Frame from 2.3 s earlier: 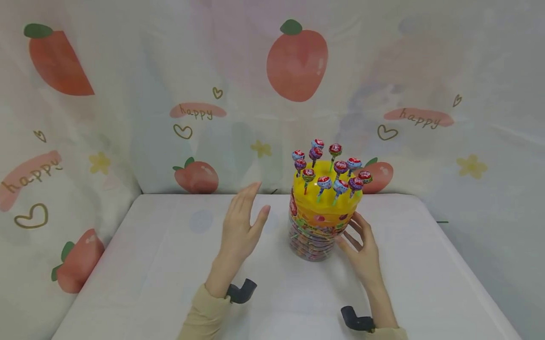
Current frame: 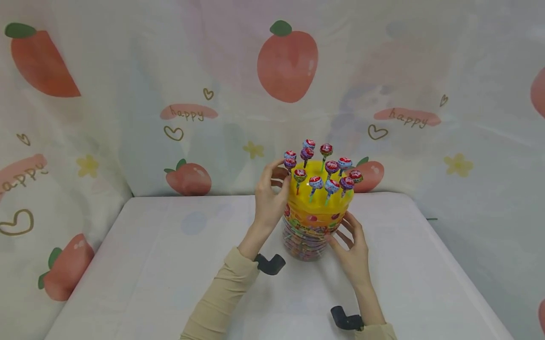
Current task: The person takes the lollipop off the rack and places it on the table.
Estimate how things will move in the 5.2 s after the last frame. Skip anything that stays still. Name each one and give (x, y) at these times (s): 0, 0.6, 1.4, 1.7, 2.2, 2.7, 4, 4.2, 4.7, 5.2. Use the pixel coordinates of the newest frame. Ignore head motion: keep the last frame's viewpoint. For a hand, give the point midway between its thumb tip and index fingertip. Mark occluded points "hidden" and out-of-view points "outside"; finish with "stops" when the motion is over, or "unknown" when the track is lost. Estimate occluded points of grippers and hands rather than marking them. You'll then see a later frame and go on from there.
purple lollipop with yellow stick: (290, 165) (280, 169) (267, 193) (265, 202) (263, 212) (262, 216) (261, 224) stops
left hand: (299, 168) (289, 173) (276, 198) (274, 207) (272, 216) (270, 220) (269, 227) (268, 227) (269, 222) (279, 208)

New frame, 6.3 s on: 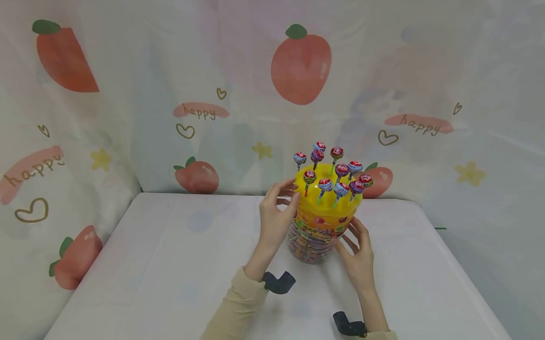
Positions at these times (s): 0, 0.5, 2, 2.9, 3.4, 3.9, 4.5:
green lollipop with red stick: (309, 178) (309, 178) (293, 179) (269, 203) (262, 210) (256, 216) (257, 220)
left hand: (307, 187) (317, 182) (302, 183) (279, 207) (271, 214) (266, 220) (266, 222)

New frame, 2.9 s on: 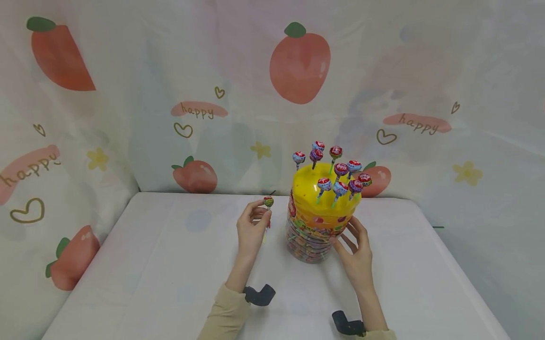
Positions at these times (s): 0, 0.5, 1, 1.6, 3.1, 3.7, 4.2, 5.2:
green lollipop with red stick: (268, 202) (260, 209) (255, 215) (256, 220) stops
left hand: (278, 207) (270, 213) (265, 219) (264, 221) (264, 218) (276, 206) (284, 203) (324, 187)

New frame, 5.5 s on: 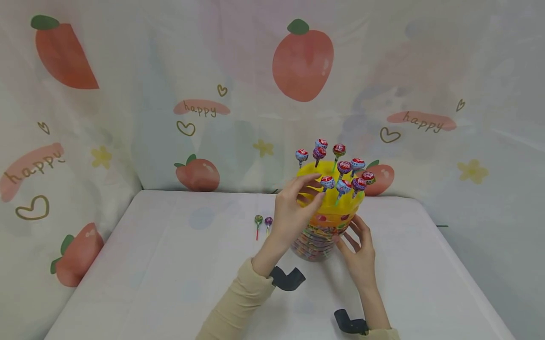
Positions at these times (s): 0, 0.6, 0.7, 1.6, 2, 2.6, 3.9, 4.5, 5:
blue lollipop with green stick: (327, 182) (327, 183) (327, 183) (324, 180) (306, 184) (284, 198) (251, 215) stops
left hand: (332, 185) (333, 185) (334, 185) (331, 183) (313, 187) (293, 201) (261, 217) (255, 219) (257, 221)

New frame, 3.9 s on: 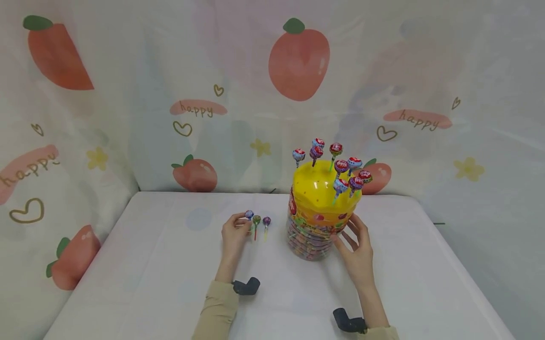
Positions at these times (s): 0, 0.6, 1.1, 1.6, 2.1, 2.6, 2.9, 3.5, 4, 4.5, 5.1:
left hand: (259, 217) (253, 219) (255, 221) (255, 221) (259, 218) (276, 215) (284, 210) (307, 197) (329, 192) (345, 190) (347, 188)

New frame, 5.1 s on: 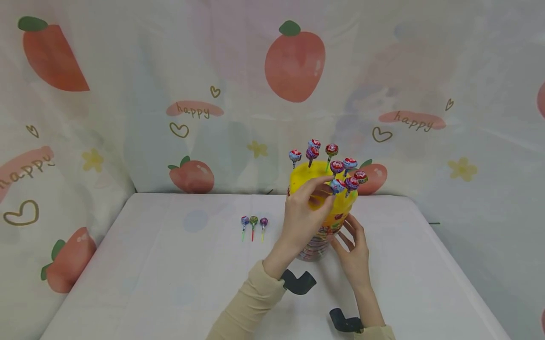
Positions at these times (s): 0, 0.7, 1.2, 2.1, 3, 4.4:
blue lollipop with green stick: (337, 187) (337, 183) (329, 184) (291, 205) (259, 205) (237, 221)
left hand: (343, 188) (343, 185) (336, 185) (300, 205) (269, 207) (244, 220)

